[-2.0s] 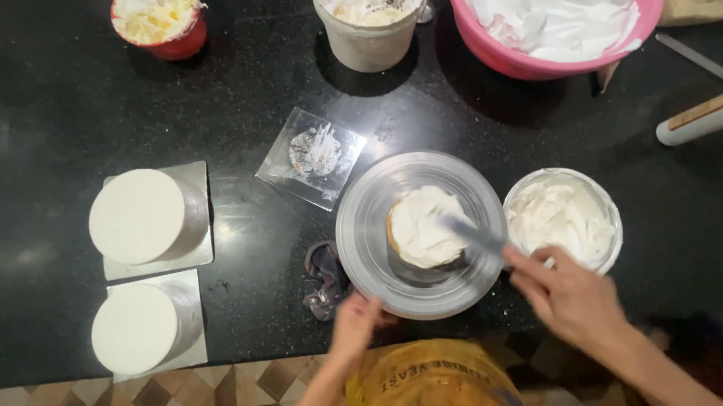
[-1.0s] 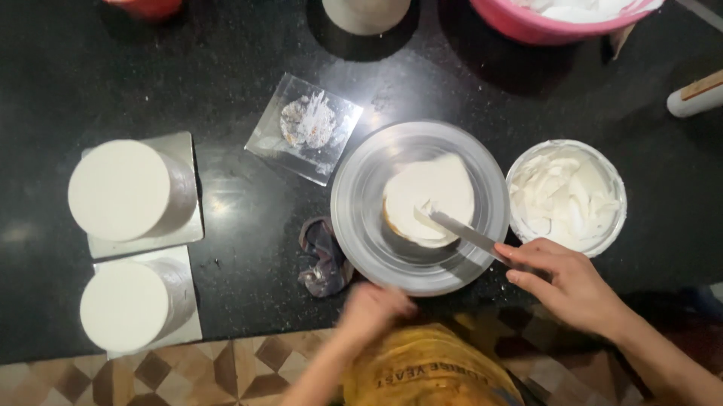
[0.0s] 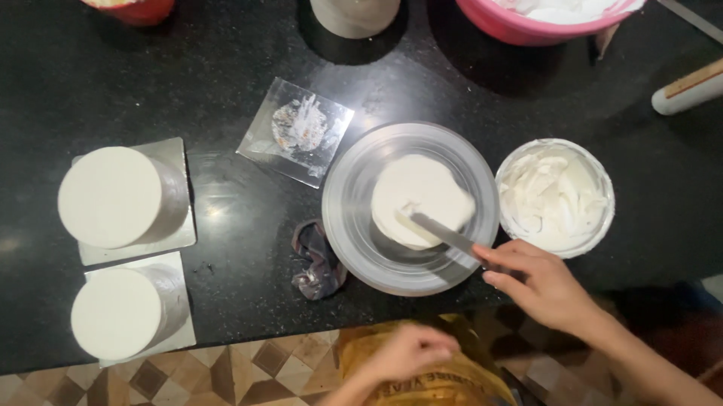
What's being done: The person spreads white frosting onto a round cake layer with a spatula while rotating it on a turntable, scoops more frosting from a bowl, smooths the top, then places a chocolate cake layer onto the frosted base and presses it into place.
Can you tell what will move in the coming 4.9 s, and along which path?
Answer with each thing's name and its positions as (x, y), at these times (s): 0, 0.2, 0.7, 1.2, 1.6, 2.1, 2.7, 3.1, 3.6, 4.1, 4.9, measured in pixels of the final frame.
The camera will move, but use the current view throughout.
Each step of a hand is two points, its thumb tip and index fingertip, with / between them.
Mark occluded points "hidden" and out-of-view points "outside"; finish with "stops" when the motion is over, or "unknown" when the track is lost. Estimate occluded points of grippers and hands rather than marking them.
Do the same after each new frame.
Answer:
long metal icing spatula: (465, 246) (453, 278) (650, 225) (595, 243) (585, 272) (622, 262) (576, 297) (652, 253) (481, 255) (444, 185) (468, 101)
white bowl of frosting: (554, 198) (554, 198) (586, 211) (616, 216) (600, 199) (628, 229) (615, 218) (556, 167) stops
left hand: (442, 351)/(447, 341) (462, 331)/(469, 313) (526, 231)/(521, 226) (544, 232)/(537, 234) (528, 219)/(521, 231) (545, 241)/(537, 245) (545, 235)/(542, 244) (434, 273)/(432, 261) (367, 257)/(374, 258) (399, 270)/(399, 266) (394, 277)/(406, 279)
right hand: (490, 278)/(475, 248) (489, 302)/(463, 283) (710, 254)/(673, 231) (628, 257)/(605, 245) (598, 305)/(599, 284) (639, 283)/(625, 271) (590, 308)/(568, 293) (652, 276)/(635, 236) (447, 284)/(422, 253) (411, 257)/(409, 240) (557, 118)/(493, 89)

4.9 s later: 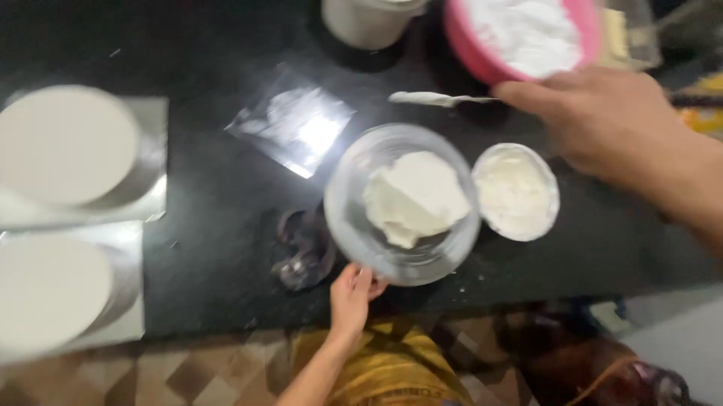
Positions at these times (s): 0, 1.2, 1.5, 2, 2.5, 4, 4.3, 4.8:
long metal icing spatula: (486, 99) (545, 270) (526, 271) (576, 232) (491, 171) (595, 164) (559, 186) (560, 213)
small round cake with white frosting: (418, 196) (405, 188) (405, 188) (423, 187) (408, 193) (424, 187) stops
white bowl of frosting: (515, 192) (541, 196) (550, 210) (521, 177) (521, 177) (521, 177) (521, 177) (533, 180)
left hand: (370, 268)/(380, 272) (500, 214)/(496, 226) (512, 229)/(506, 233) (450, 257)/(447, 249) (372, 247)/(376, 247) (402, 288)/(403, 291) (481, 223)/(470, 218) (486, 208)/(483, 205)
right hand: (554, 122)/(509, 93) (557, 289)/(560, 270) (541, 275)/(532, 263) (584, 242)/(566, 222) (432, 229)/(434, 214) (612, 174)/(596, 156) (568, 190)/(557, 183) (570, 213)/(557, 209)

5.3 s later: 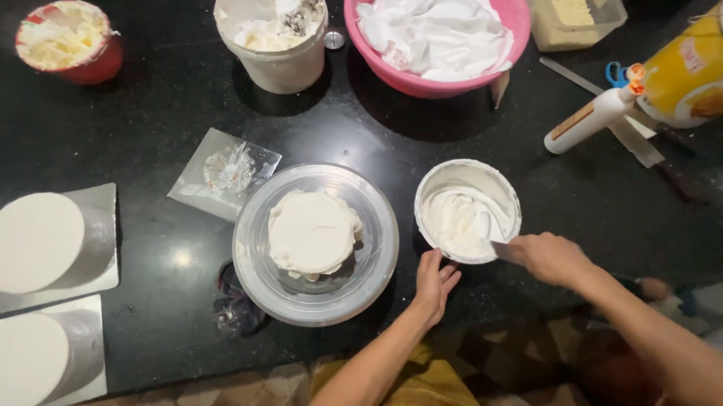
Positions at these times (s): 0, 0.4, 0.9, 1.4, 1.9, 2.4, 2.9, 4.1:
long metal icing spatula: (508, 251) (487, 253) (287, 221) (264, 197) (276, 224) (265, 215) (257, 220) (262, 229)
round metal turntable: (315, 245) (329, 239) (299, 248) (295, 248) (282, 249) (285, 248) (274, 252) (286, 246)
small round cake with white frosting: (313, 233) (327, 228) (279, 240) (270, 251) (261, 245) (264, 238) (253, 247) (264, 239)
left hand: (437, 253)/(444, 251) (398, 287)/(404, 279) (303, 289)/(310, 292) (325, 298)/(325, 297) (278, 282)/(285, 276) (308, 297)/(313, 292) (277, 286)/(286, 285) (283, 287)/(290, 284)
right hand: (513, 249)/(509, 249) (490, 254)/(482, 245) (268, 285)/(271, 268) (264, 270)/(271, 263) (277, 286)/(275, 265) (263, 282)/(267, 263) (259, 285)/(259, 269) (265, 288)/(268, 276)

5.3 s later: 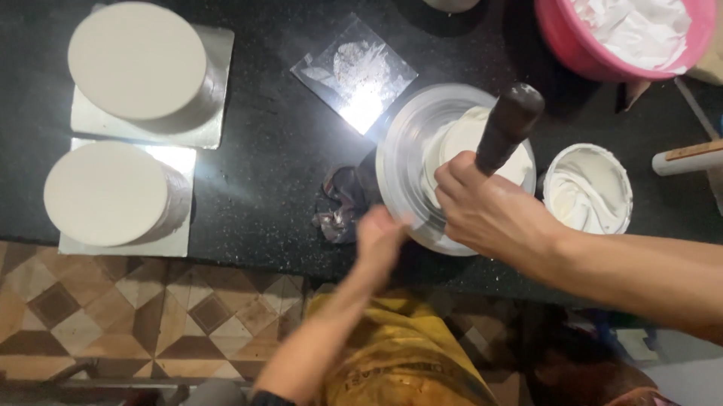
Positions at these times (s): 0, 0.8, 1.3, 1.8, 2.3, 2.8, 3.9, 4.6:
long metal icing spatula: (497, 144) (510, 149) (524, 148) (542, 147) (538, 149) (585, 252) (493, 275) (567, 292)
round metal turntable: (455, 169) (456, 170) (452, 171) (455, 172) (456, 170) (456, 175) (446, 178) (400, 173)
small round cake with white frosting: (474, 155) (474, 157) (469, 156) (476, 157) (476, 154) (478, 164) (471, 167) (413, 162)
left hand: (408, 220)/(406, 221) (364, 189)/(370, 188) (399, 235)/(396, 223) (389, 207)/(389, 209) (355, 179)/(358, 179) (371, 187)/(374, 182) (387, 233)/(395, 242) (357, 99)/(341, 123)
right hand: (476, 210)/(485, 190) (488, 208)/(497, 192) (490, 210)/(502, 194) (493, 213)/(502, 190) (501, 212)/(517, 199) (599, 268)/(583, 237) (504, 293)/(498, 290) (571, 313)/(575, 293)

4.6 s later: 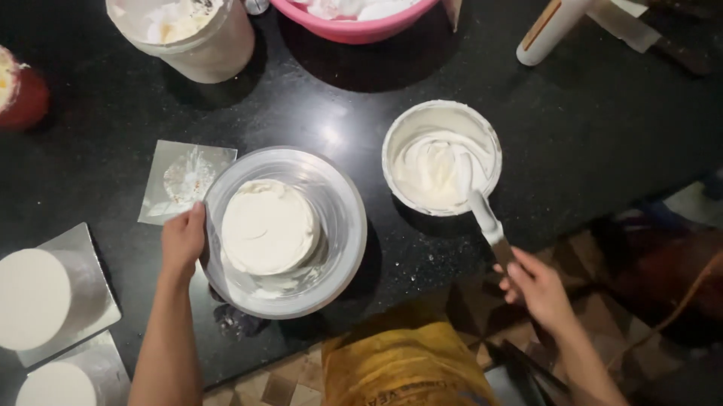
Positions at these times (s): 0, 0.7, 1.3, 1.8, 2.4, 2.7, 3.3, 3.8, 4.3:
long metal icing spatula: (499, 246) (382, 228) (352, 230) (393, 249) (432, 268) (356, 277) (332, 280) (307, 286) (464, 202)
round metal turntable: (282, 232) (290, 228) (290, 228) (296, 231) (295, 229) (291, 224) (291, 224) (291, 224) (301, 223)
small round cake with white frosting: (269, 228) (272, 224) (272, 224) (291, 232) (286, 221) (282, 223) (282, 223) (282, 223) (293, 223)
left hand: (199, 205)/(207, 227) (391, 329)/(402, 287) (365, 317)/(366, 270) (177, 224)/(164, 203) (361, 362)/(377, 354) (347, 340)/(367, 301) (315, 340)/(345, 302) (304, 348)/(331, 314) (219, 205)/(224, 219)
right hand: (511, 266)/(509, 241) (394, 245)/(395, 219) (365, 248)/(368, 220) (464, 251)/(466, 220) (437, 309)/(444, 271) (370, 321)/(363, 277) (345, 321)/(337, 279) (332, 321)/(319, 280) (456, 236)/(469, 204)

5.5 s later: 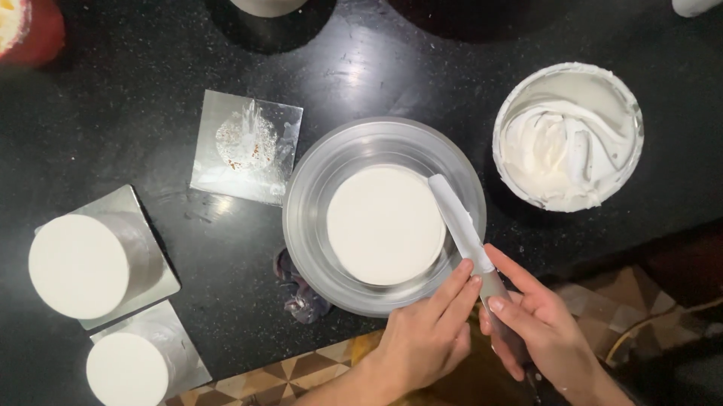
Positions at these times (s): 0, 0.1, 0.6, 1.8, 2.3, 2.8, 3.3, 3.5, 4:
long metal icing spatula: (488, 276) (487, 278) (487, 277) (551, 281) (487, 310) (455, 311) (450, 315) (462, 320) (552, 275)
round metal turntable: (384, 217) (384, 217) (384, 217) (384, 217) (384, 217) (384, 217) (384, 217) (384, 217) (351, 202)
small round cake with white frosting: (385, 224) (385, 224) (385, 224) (385, 224) (385, 224) (385, 224) (385, 224) (385, 224) (344, 201)
left hand: (459, 322)/(475, 280) (459, 322)/(475, 280) (459, 329)/(473, 278) (469, 353)/(475, 340) outside outside outside outside (329, 290)/(342, 284)
right hand: (492, 299)/(485, 250) (492, 297)/(485, 251) (490, 297)/(482, 252) (557, 282)/(542, 291) (482, 300)/(464, 305) (448, 308)/(436, 316) (457, 318)/(437, 326) (478, 318)/(441, 297) (560, 280)/(545, 295)

